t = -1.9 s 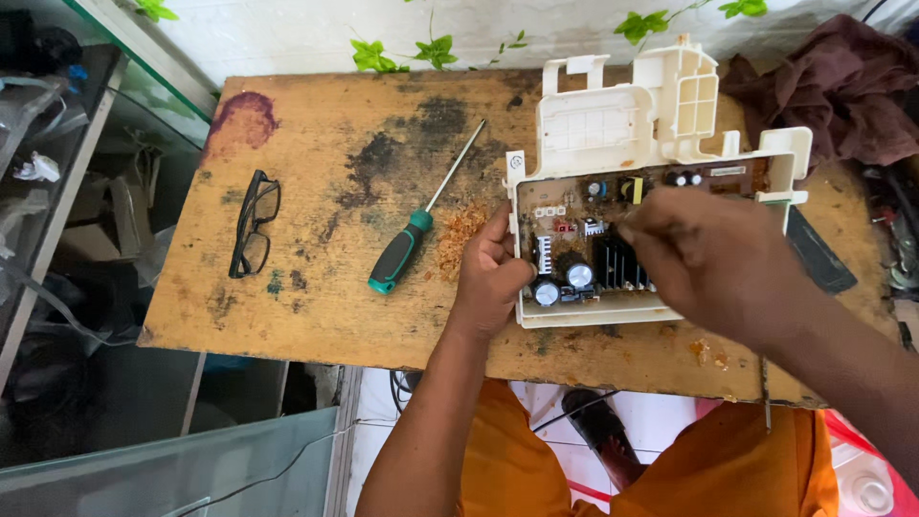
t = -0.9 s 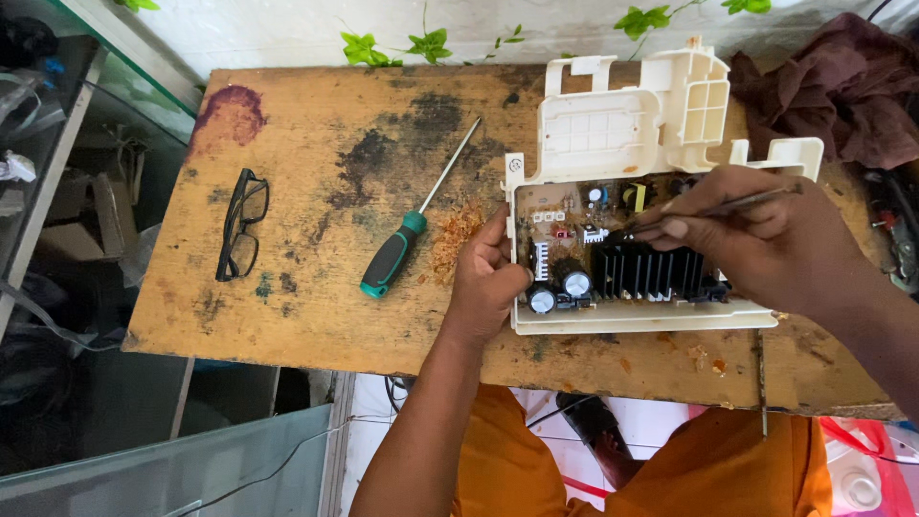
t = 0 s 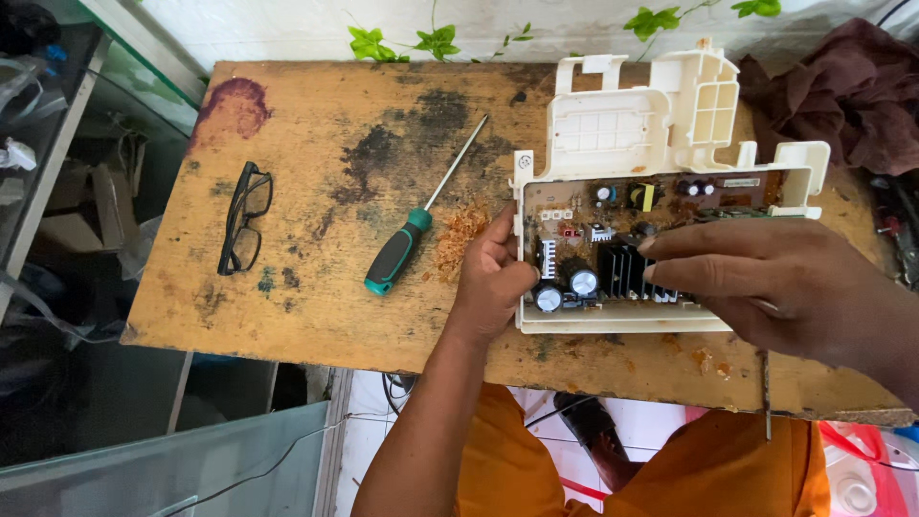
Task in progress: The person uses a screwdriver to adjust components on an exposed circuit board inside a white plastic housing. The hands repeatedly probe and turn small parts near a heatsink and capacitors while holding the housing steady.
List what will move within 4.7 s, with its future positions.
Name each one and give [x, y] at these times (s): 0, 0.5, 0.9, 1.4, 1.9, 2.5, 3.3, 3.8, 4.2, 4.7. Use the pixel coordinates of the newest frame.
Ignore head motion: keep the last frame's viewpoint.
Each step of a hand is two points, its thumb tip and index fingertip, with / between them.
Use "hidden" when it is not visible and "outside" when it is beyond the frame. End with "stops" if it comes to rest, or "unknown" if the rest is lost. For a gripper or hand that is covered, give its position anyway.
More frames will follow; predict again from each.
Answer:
thin metal scraping tool: hidden hidden hidden [729, 227] [717, 268] [706, 302] [716, 225] [671, 290] [716, 201] [671, 290]
left hand: [535, 265]/[526, 200] [535, 266]/[543, 198] [534, 267]/[530, 201] [534, 271]/[530, 203] [536, 272]/[546, 204] [535, 265]/[539, 199] [533, 265]/[526, 201] [535, 266]/[538, 201] stops
right hand: [697, 288]/[655, 276] [690, 279]/[650, 277] [666, 275]/[641, 269] [685, 244]/[666, 226] [686, 268]/[656, 268] [671, 298]/[642, 281] [669, 240]/[654, 228] [643, 278]/[620, 269] [667, 214]/[654, 209] [641, 278]/[615, 263]

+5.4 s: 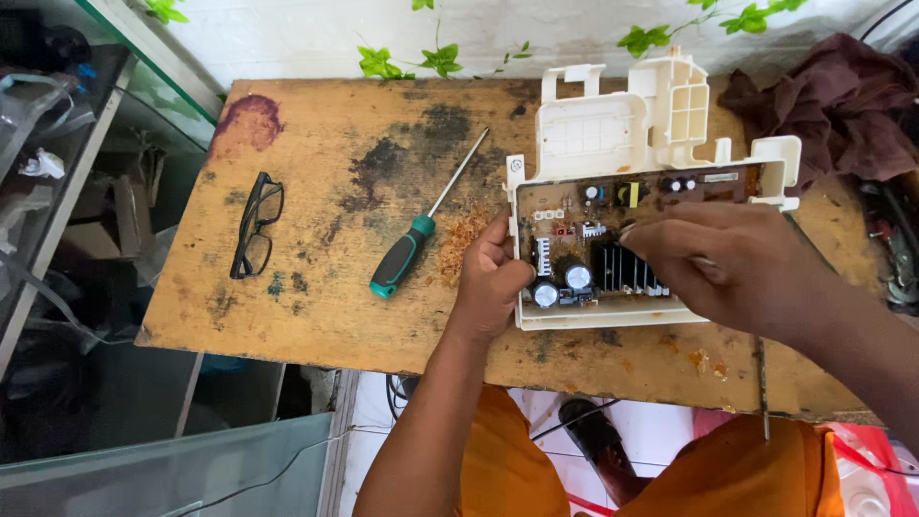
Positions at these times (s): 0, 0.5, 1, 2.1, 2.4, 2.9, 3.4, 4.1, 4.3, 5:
thin metal scraping tool: [675, 251] [699, 278] [667, 237] [649, 244] [672, 284] [636, 298] [649, 320] [643, 314] [651, 295] [646, 294]
right hand: [645, 251]/[632, 249] [681, 270]/[632, 272] [630, 240]/[637, 254] [610, 261]/[610, 239] [616, 281]/[613, 258] [613, 289]/[602, 287] [619, 303]/[609, 296] [629, 298]/[613, 305] [628, 299]/[621, 291] [622, 301]/[621, 292]

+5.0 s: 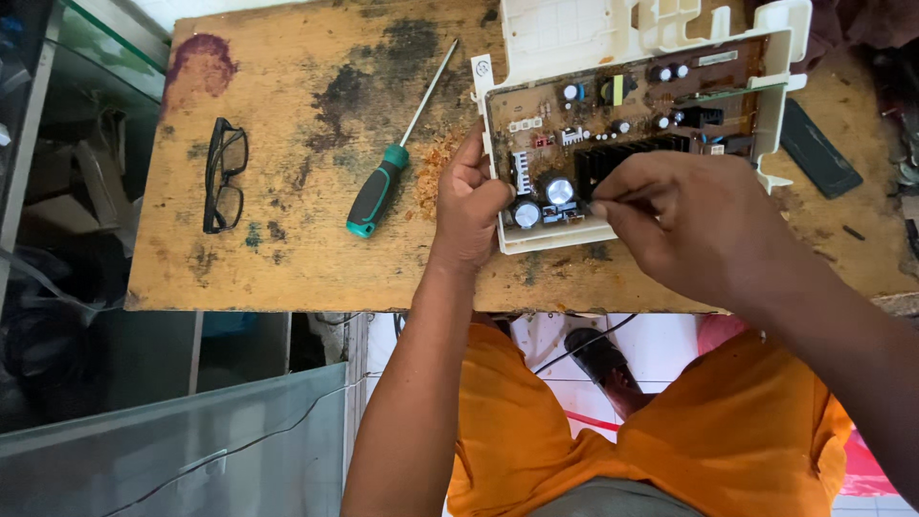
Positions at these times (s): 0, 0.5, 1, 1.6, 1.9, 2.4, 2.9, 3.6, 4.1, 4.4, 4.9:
thin metal scraping tool: [627, 197] [673, 218] [652, 201] [655, 218] [663, 201] [728, 270] [799, 298] [819, 239] [752, 156] [733, 162] [763, 142]
left hand: [508, 183]/[506, 112] [511, 184]/[500, 112] [510, 187]/[500, 113] [511, 184]/[509, 116] [512, 191]/[509, 114] [511, 185]/[507, 116] [510, 190]/[513, 121] [511, 197]/[515, 127] [509, 200]/[516, 133] [509, 199]/[512, 122] [507, 193]/[509, 122]
right hand: [602, 208]/[601, 199] [641, 222]/[633, 214] [614, 208]/[615, 208] [624, 216]/[620, 211] [632, 209]/[633, 213] [695, 264]/[685, 262] [756, 281]/[745, 274] [777, 223]/[758, 199] [702, 149]/[696, 133] [688, 157]/[688, 137] [715, 130]/[709, 108]

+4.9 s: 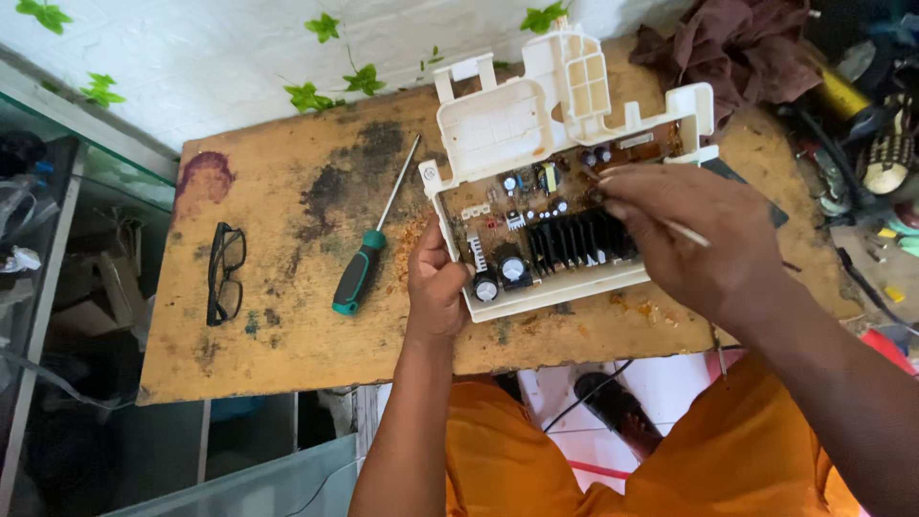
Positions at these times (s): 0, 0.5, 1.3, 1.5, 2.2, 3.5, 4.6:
thin metal scraping tool: [653, 213] [624, 198] [638, 180] [630, 187] [642, 144] [621, 176] hidden
right hand: [615, 205]/[605, 190] [600, 186]/[575, 191] [599, 178]/[587, 177] [602, 179]/[587, 177] [607, 159]/[592, 145] [671, 193]/[630, 164] [636, 188]/[619, 170]

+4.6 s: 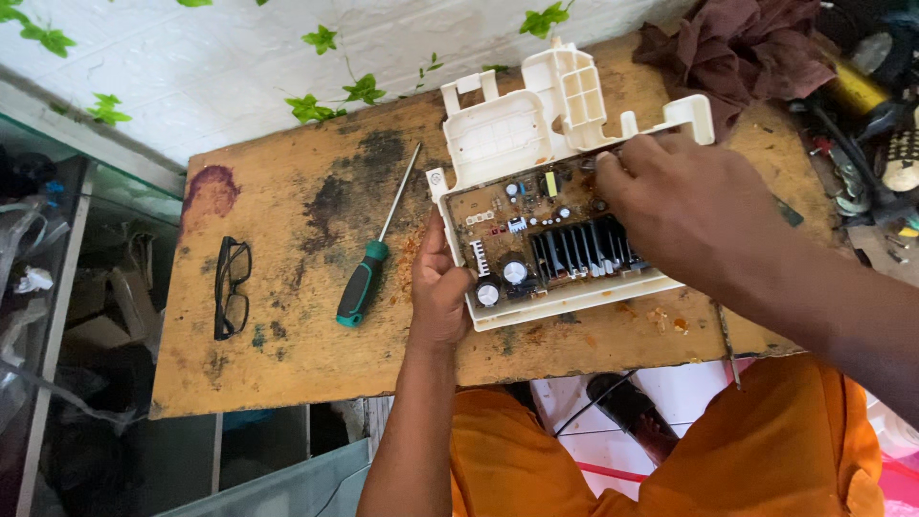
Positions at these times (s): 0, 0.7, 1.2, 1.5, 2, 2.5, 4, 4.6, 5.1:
right hand: [640, 193]/[621, 175] [595, 161]/[616, 167] [589, 145]/[597, 154] [608, 141]/[654, 183] [623, 173]/[630, 165] [610, 155]/[642, 164] [612, 191]/[594, 178] [602, 172]/[608, 158] [630, 175]/[629, 157]

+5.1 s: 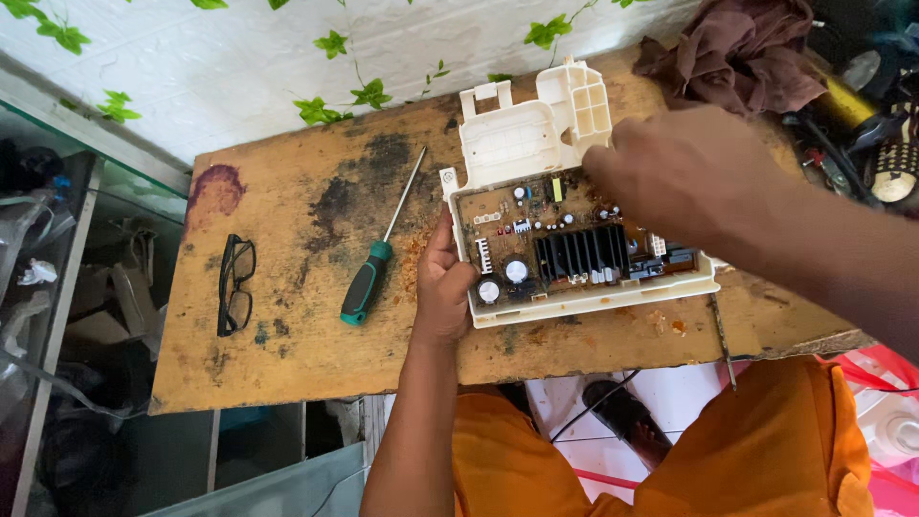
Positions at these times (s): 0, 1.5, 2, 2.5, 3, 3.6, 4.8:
thin metal scraping tool: hidden hidden [607, 177] [596, 174] [585, 170] hidden hidden
right hand: [633, 182]/[631, 166] [662, 190]/[640, 186] [648, 224]/[635, 190] [659, 182]/[647, 170] [646, 194]/[617, 172] [615, 191]/[612, 178] [595, 163]/[603, 174]

